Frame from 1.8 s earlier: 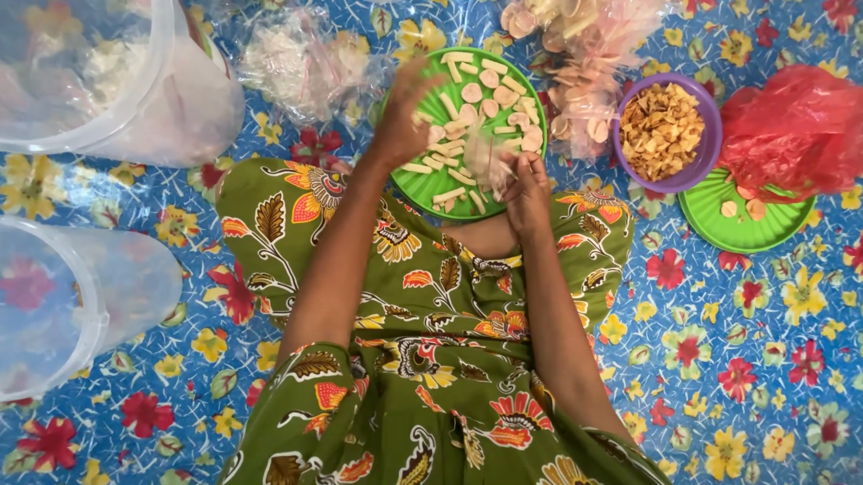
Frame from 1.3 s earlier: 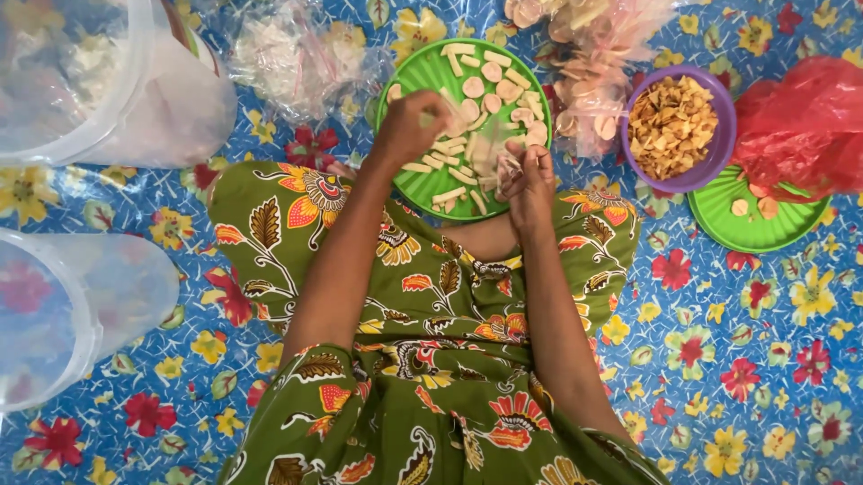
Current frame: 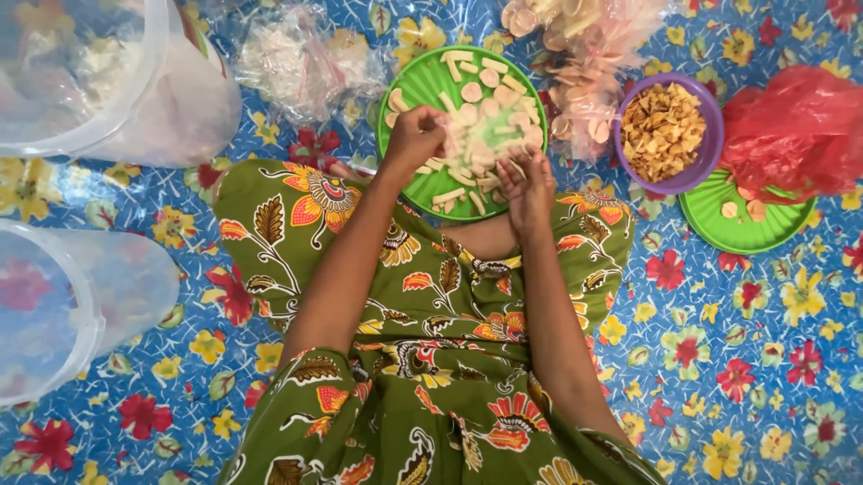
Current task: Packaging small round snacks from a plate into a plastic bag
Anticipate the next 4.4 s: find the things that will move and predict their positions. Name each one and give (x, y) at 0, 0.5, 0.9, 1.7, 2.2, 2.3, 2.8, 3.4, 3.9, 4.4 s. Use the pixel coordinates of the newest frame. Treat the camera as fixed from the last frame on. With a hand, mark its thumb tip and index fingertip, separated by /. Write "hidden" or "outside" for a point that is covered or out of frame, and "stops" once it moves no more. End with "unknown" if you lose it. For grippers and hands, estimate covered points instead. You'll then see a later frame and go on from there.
small clear plastic bag: (485, 140) (484, 145) (486, 155) (491, 157) (503, 152) (504, 149) (482, 158) (483, 156) (480, 140) (436, 72)
left hand: (443, 133)/(448, 118) (481, 169)/(474, 165) (474, 148)/(452, 115) (489, 161)/(483, 165) (492, 154)/(484, 154) (494, 156)/(485, 156) (474, 145)/(473, 117) (482, 170)/(483, 129) (465, 141)/(464, 125) (424, 80)/(419, 67)
right hand: (536, 153)/(530, 150) (504, 162)/(506, 163) (504, 157)/(506, 163) (491, 156)/(496, 162) (512, 156)/(526, 168) (513, 158)/(514, 159) (511, 177)/(503, 168) (503, 172)/(494, 165) (507, 154)/(503, 139) (460, 161)/(454, 148)

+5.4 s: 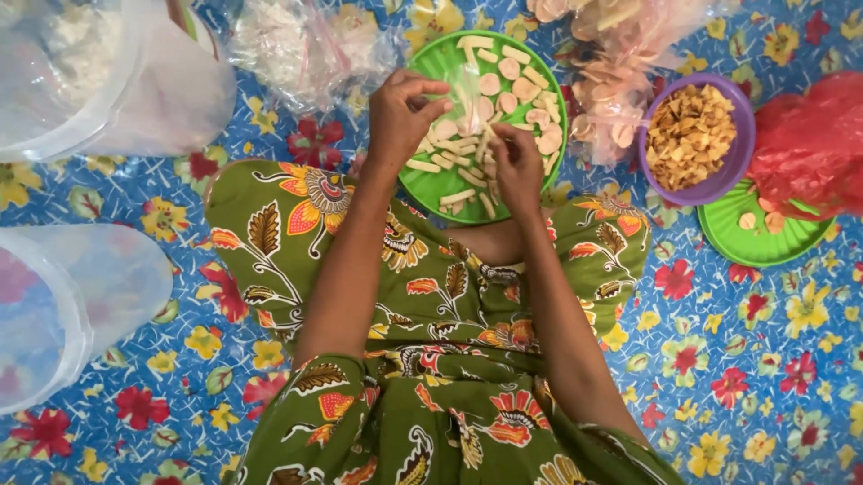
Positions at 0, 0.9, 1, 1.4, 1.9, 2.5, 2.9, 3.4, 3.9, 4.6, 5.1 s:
small clear plastic bag: (461, 97) (494, 160) (496, 159) (500, 162) (452, 60) (458, 76) (460, 76) (485, 128) (493, 156) stops
pale snack stick: (485, 140) (492, 159) (493, 159) (493, 160) hidden hidden hidden hidden hidden hidden hidden
left hand: (450, 101)/(448, 91) (483, 169)/(495, 135) (483, 171)/(495, 139) (486, 167)/(498, 145) (430, 77)/(428, 61) (444, 86)/(443, 75) (446, 90)/(445, 78) (466, 129)/(471, 114) (472, 162)/(484, 137) (478, 175)/(487, 145) (487, 153)/(488, 147)
right hand: (494, 139)/(493, 127) (513, 171)/(517, 156) (515, 168)/(518, 155) (517, 164)/(521, 157) (471, 129)/(468, 127) (426, 147)/(437, 128) (437, 143)/(440, 142) (520, 150)/(519, 146) (513, 168)/(516, 157) (512, 161)/(522, 149) (508, 158)/(518, 146)

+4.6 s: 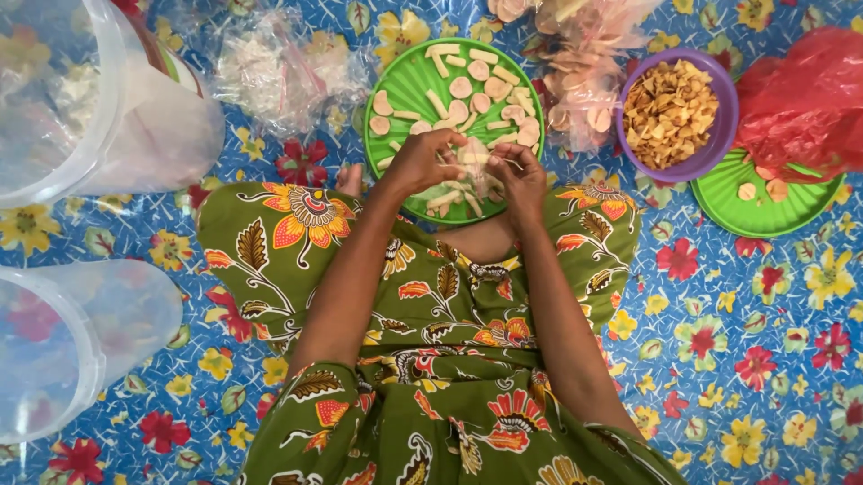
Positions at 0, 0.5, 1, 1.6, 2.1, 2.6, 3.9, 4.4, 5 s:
small clear plastic bag: (472, 159) (473, 160) (472, 161) (470, 167) (471, 165) (456, 132) (464, 139) (472, 162) (468, 149)
pale snack stick: hidden hidden hidden hidden hidden hidden (491, 143) (485, 160) hidden
left hand: (460, 174)/(465, 144) (466, 152)/(466, 146) (466, 143)/(467, 137) (464, 167)/(468, 145) (467, 172)/(470, 144) (444, 132)/(444, 114) (446, 134)/(448, 119) (454, 155)/(456, 139) (449, 134)/(450, 125)
right hand: (491, 157)/(500, 144) (486, 154)/(495, 141) (482, 158)/(491, 145) (477, 173)/(496, 145) (479, 175)/(500, 147) (483, 147)/(498, 123) (499, 158)/(500, 148) (498, 165)/(495, 158) (510, 156)/(504, 150)

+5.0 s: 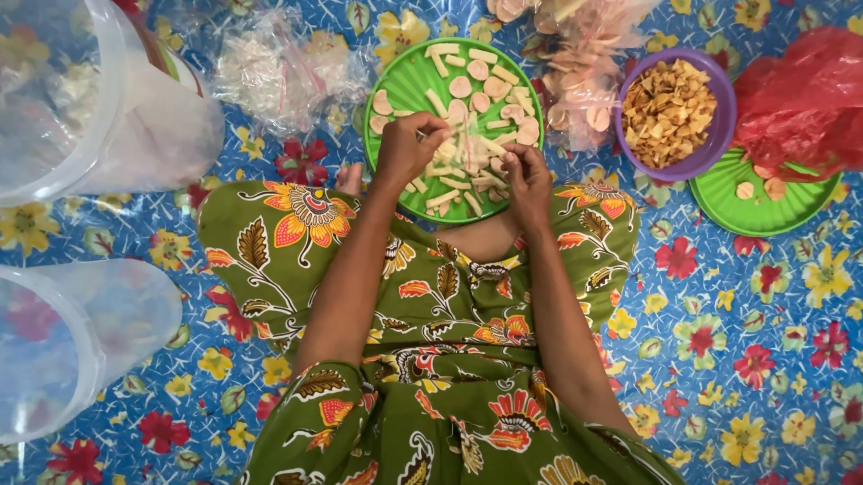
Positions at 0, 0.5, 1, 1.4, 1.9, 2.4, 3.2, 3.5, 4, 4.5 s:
small clear plastic bag: (468, 148) (472, 151) (480, 160) (472, 167) (470, 172) (469, 166) (469, 158) (466, 160) (458, 158) outside
left hand: (449, 133)/(450, 124) (461, 140)/(461, 130) (468, 169)/(470, 142) (472, 157)/(470, 150) (468, 161)/(468, 153) (475, 160)/(472, 148) (481, 145)/(473, 146) (471, 137)/(466, 149) (455, 116)/(455, 124) (388, 90)/(398, 81)
right hand: (509, 154)/(504, 148) (501, 149)/(495, 144) (496, 154)/(495, 146) (480, 171)/(486, 162) (488, 172)/(491, 169) (475, 175)/(483, 158) (478, 156)/(479, 156) (480, 158)/(483, 160) (479, 166)/(478, 170) (575, 3)/(571, 14)

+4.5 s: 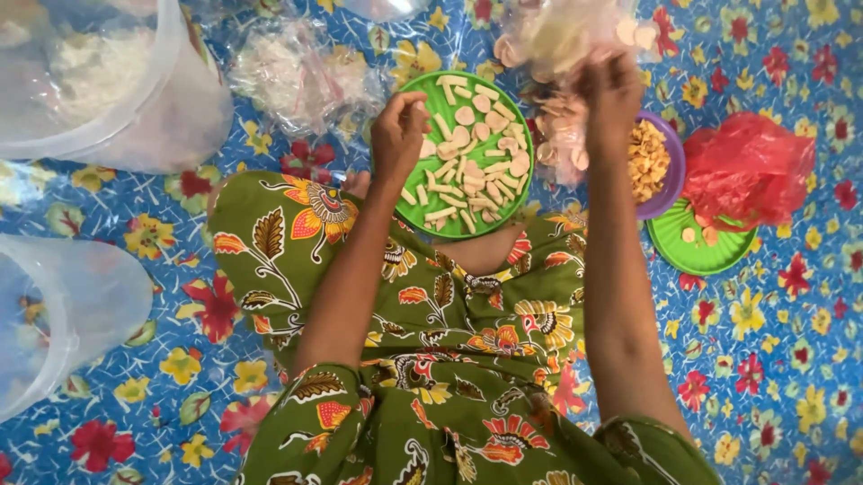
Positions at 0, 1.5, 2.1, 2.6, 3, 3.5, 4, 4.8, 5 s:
small clear plastic bag: hidden hidden hidden (351, 78) (351, 70) (377, 87) (454, 205) (476, 168) (474, 166)
left hand: (417, 105)/(425, 98) (350, 72)/(328, 50) (348, 100)/(343, 71) (355, 99)/(336, 81) (342, 79)/(331, 69) (358, 72)/(360, 64) (475, 190)/(471, 182) (476, 183)/(497, 131) (468, 180)/(483, 133)
right hand: (590, 55)/(586, 64) (499, 173)/(498, 167) (500, 174)/(498, 168) (504, 180)/(504, 171) (504, 184)/(504, 173) (502, 184)/(500, 175) (476, 193)/(475, 183) (498, 172)/(495, 174) (499, 173)/(497, 175)

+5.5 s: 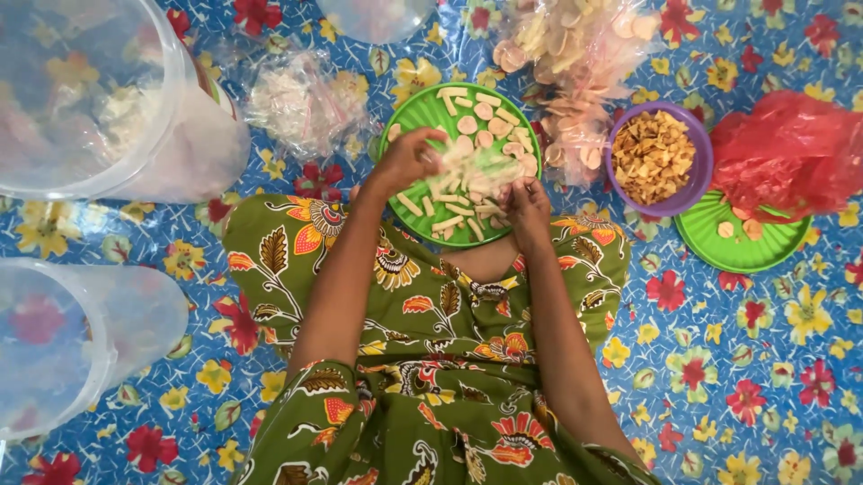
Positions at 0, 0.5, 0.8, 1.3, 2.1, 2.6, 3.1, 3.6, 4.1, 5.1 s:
small clear plastic bag: (479, 170) (488, 179) (483, 189) (472, 183) (480, 187) (480, 187) (477, 193) (479, 195) (480, 203) (464, 152)
left hand: (437, 171)/(447, 136) (368, 121)/(336, 98) (464, 190)/(450, 137) (451, 163)/(457, 141) (487, 179)/(487, 169) (478, 177)/(478, 171) (475, 195)/(469, 192) (466, 195)/(468, 189) (478, 216)/(483, 192) (454, 155)/(454, 144)
right hand: (517, 181)/(516, 182) (513, 190)/(513, 188) (505, 194)/(503, 191) (495, 190)/(494, 189) (479, 184)/(482, 182) (482, 181)/(487, 180) (488, 193)/(482, 195) (488, 207)/(482, 206) (491, 210)/(483, 205) (533, 187)/(540, 165)

